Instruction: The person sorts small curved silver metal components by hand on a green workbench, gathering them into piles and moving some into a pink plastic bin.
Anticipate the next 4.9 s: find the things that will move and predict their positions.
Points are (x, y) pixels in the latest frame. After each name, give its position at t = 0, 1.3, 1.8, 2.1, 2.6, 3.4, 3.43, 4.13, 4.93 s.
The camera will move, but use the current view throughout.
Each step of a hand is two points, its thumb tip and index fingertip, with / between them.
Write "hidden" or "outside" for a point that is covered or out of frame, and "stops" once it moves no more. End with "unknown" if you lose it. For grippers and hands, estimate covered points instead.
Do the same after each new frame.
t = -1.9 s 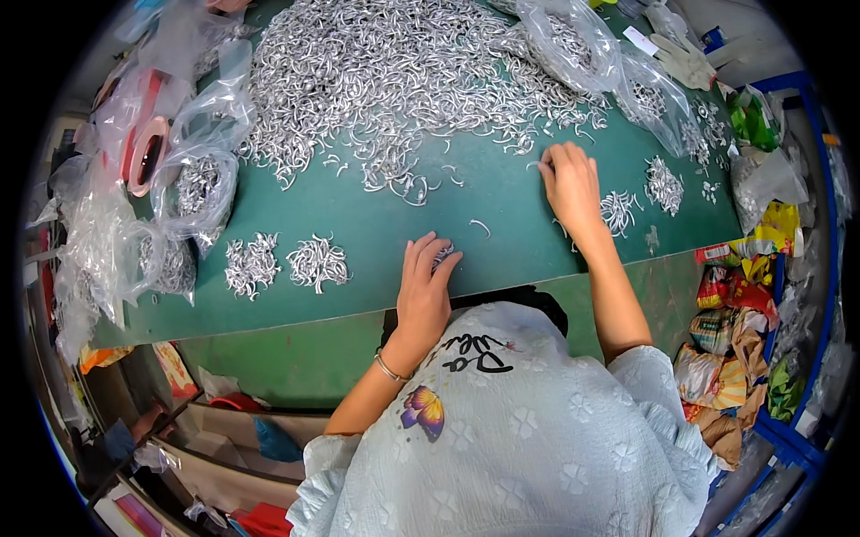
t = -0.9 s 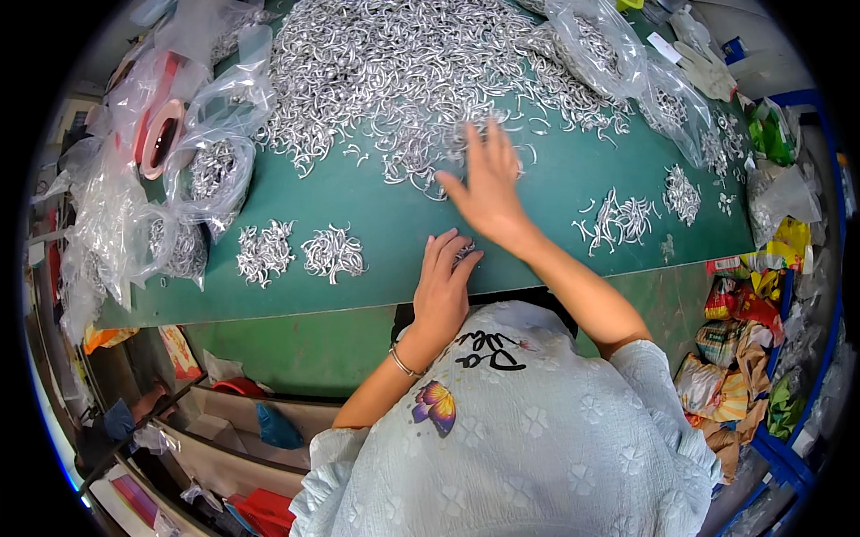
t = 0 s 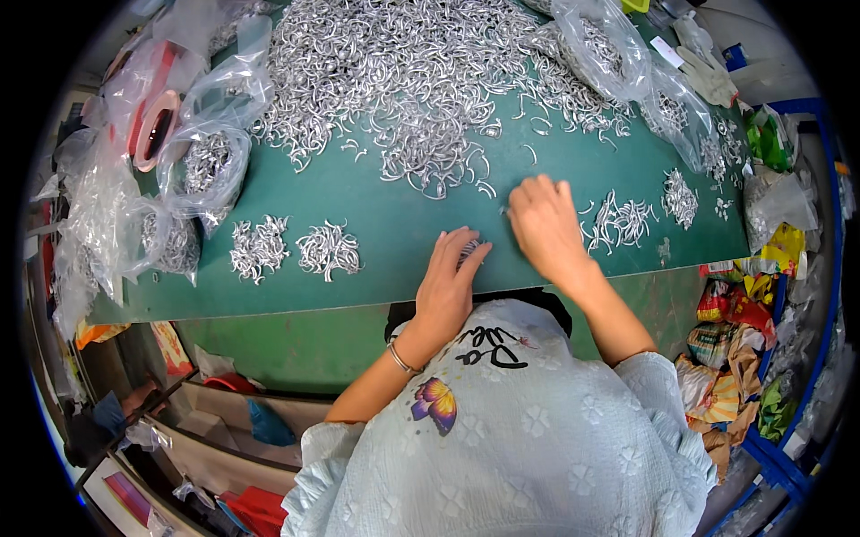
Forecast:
left hand: (464, 272)/(484, 246) (477, 270)/(493, 251) (475, 272)/(496, 247) (480, 272)/(495, 251) (479, 275)/(494, 252) (482, 269)/(492, 252) stops
right hand: (514, 211)/(515, 206) (555, 189)/(557, 186) (444, 204)/(429, 185) (517, 158)/(505, 147) (498, 180)/(486, 171) (513, 145)/(519, 126) (498, 156)/(502, 134) (533, 138)/(534, 128) (492, 201)/(491, 188)

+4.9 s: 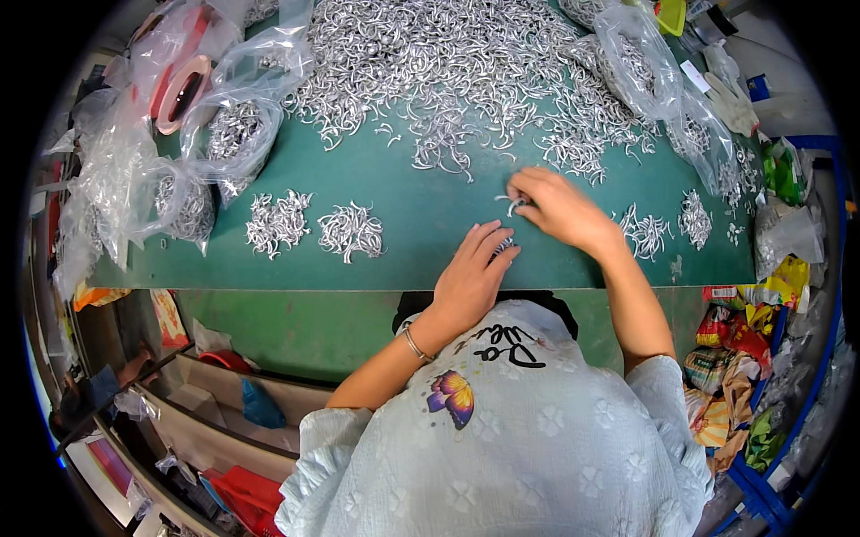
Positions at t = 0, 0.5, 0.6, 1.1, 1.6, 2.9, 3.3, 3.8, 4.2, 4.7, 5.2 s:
small bunch of curved silver metal pieces: (503, 246) (503, 246) (503, 246) (503, 246) (503, 246) (487, 252) (480, 254) (478, 295) (465, 326) (595, 218) hidden
left hand: (503, 266)/(514, 249) (504, 266)/(514, 251) (504, 266)/(514, 251) (504, 266)/(513, 244) (502, 264)/(515, 238) (480, 287)/(503, 286) (460, 256)/(501, 263) (464, 268)/(489, 276) (465, 293)/(471, 311) (574, 189)/(582, 192) (623, 198)/(627, 183)
right hand: (517, 201)/(518, 189) (526, 201)/(532, 193) (539, 191)/(543, 186) (521, 203)/(520, 194) (530, 151)/(520, 141) (497, 234)/(491, 216) (474, 288)/(464, 248) (480, 340)/(471, 327) (614, 240)/(632, 218) (635, 239)/(649, 220) (637, 233)/(644, 211)

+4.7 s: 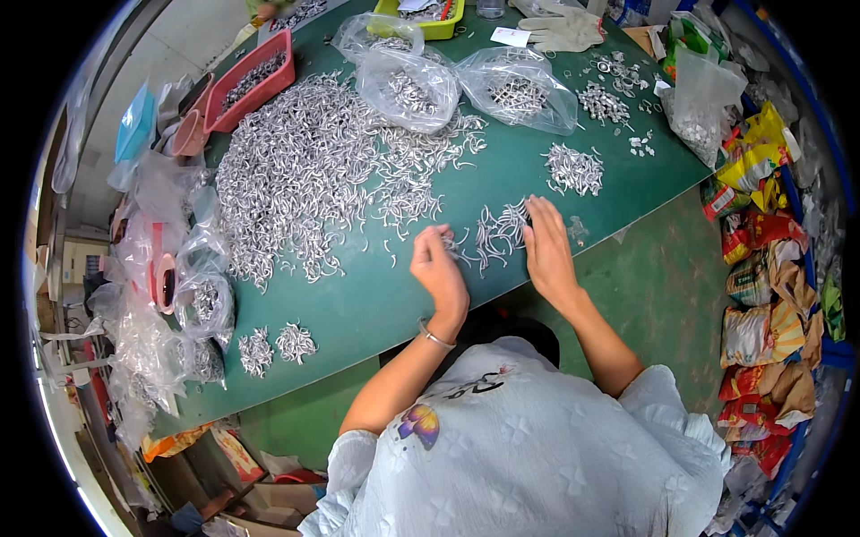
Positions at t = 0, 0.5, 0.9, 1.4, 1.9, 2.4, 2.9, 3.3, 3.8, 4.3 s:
loose clump of silver metal pieces: (406, 199) (406, 199) (406, 199) (406, 203) (369, 251) (380, 250) (361, 230) hidden hidden hidden
left hand: (431, 230)/(446, 226) (475, 208)/(481, 189) (491, 277)/(486, 230) (420, 270)/(423, 238) (373, 283)/(370, 269) (382, 265)/(376, 244) (345, 233)/(341, 218) (373, 279)/(366, 260) (328, 253)/(322, 237) (354, 288)/(351, 272)
right hand: (524, 230)/(529, 204) (517, 225)/(515, 201) (512, 226)/(511, 205) (418, 226)/(416, 186) (381, 246)/(376, 231) (398, 259)/(378, 233) (392, 214)/(381, 195) (387, 275)/(368, 245) (384, 210)/(380, 196) (439, 239)/(421, 215)

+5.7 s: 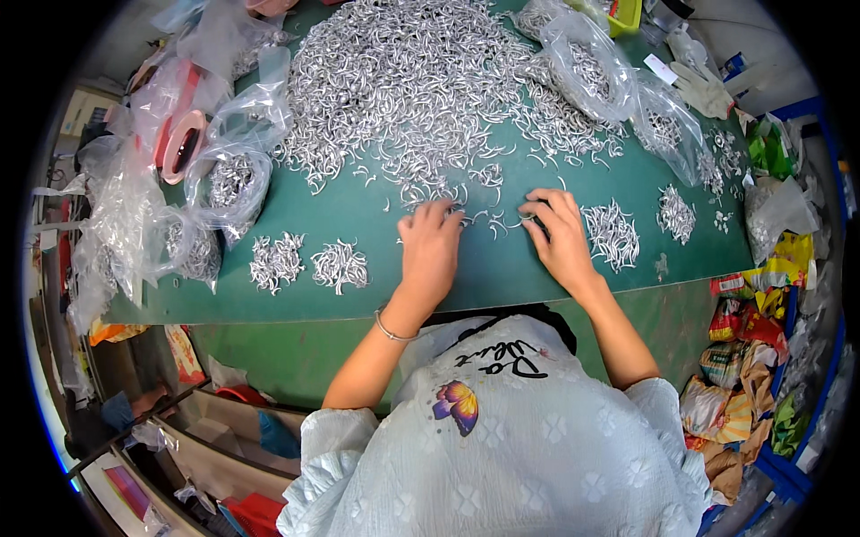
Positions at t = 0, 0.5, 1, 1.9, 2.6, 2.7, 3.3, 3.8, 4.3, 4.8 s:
left hand: (458, 231)/(463, 212) (468, 236)/(474, 214) (454, 235)/(463, 217) (487, 273)/(490, 265) (491, 284)/(496, 273) (492, 287)/(499, 277) (491, 289)/(500, 278) (494, 290)/(507, 273) (490, 289)/(503, 272) (496, 287)/(505, 260)
right hand: (523, 225)/(519, 210) (514, 213)/(517, 206) (504, 241)/(506, 236) (528, 225)/(532, 211) (533, 232)/(538, 215) (518, 237)/(521, 224) (518, 256)/(525, 249) (509, 223)/(507, 212) (533, 214)/(538, 203) (512, 246)/(511, 235)

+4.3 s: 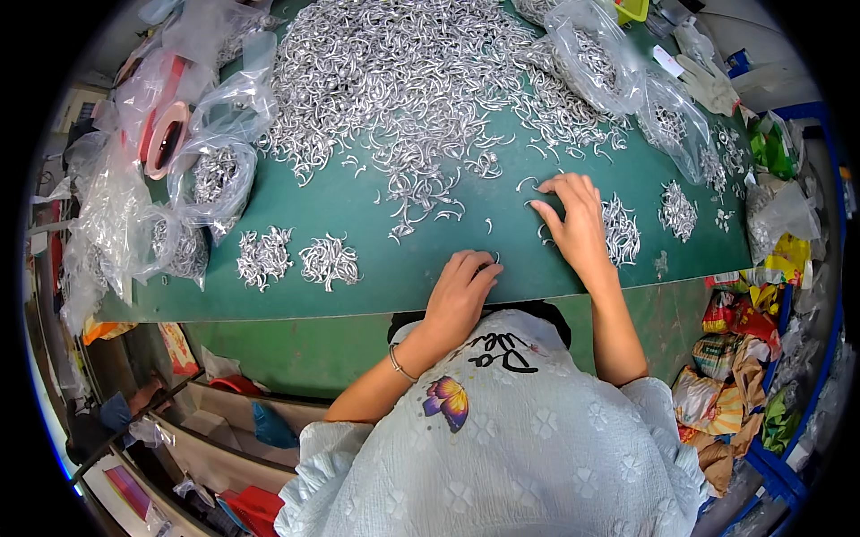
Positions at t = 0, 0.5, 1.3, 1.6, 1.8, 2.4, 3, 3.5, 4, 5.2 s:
left hand: (485, 283)/(499, 266) (491, 281)/(501, 254) (491, 280)/(498, 263) (462, 259)/(458, 227) (439, 228)/(431, 195) (447, 201)/(454, 190) (431, 205)/(435, 178) (419, 222)/(422, 199) (442, 184)/(447, 164) (407, 213)/(406, 184)
right hand: (531, 206)/(537, 194) (508, 239)/(508, 228) (513, 206)/(519, 202) (502, 232)/(501, 221) (469, 201)/(464, 177) (500, 182)/(494, 171) (488, 179)/(486, 169) (485, 211)/(482, 178) (506, 165)/(506, 153) (475, 145)/(473, 125)

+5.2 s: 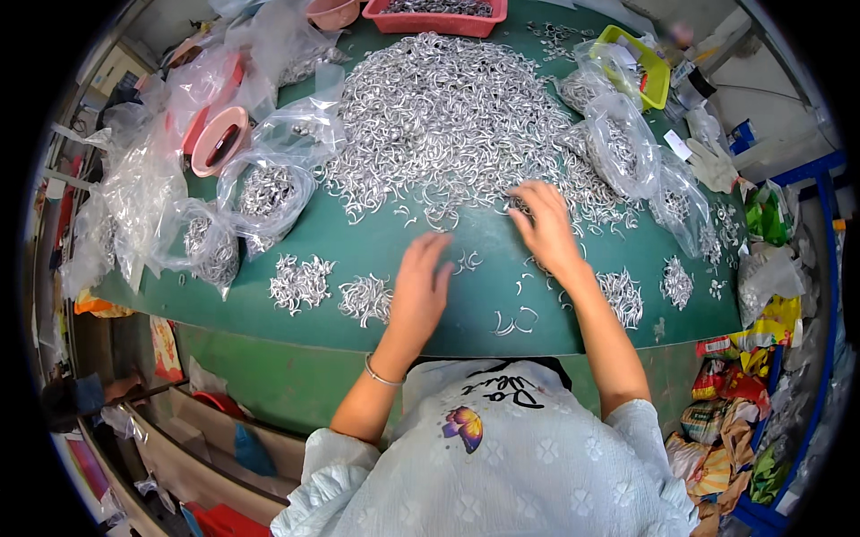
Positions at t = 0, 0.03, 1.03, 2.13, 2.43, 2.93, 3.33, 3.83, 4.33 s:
few long curved silver pieces: (515, 321) (515, 321) (515, 321) (515, 321) (499, 322) (487, 319) (478, 313) (459, 311) (518, 323)
left hand: (448, 267)/(454, 240) (453, 276)/(459, 249) (488, 315)/(494, 291) (479, 298)/(482, 283) (490, 337)/(489, 304) (496, 335)/(497, 319) (479, 332)/(481, 311) (464, 323)/(465, 310) (425, 307)/(423, 293)
right hand: (512, 214)/(513, 197) (504, 213)/(504, 196) (533, 272)/(534, 259) (522, 334)/(530, 296) (505, 334)/(506, 311) (514, 284)/(519, 280) (496, 319)/(498, 301) (488, 303)/(487, 295) (526, 332)/(527, 311)

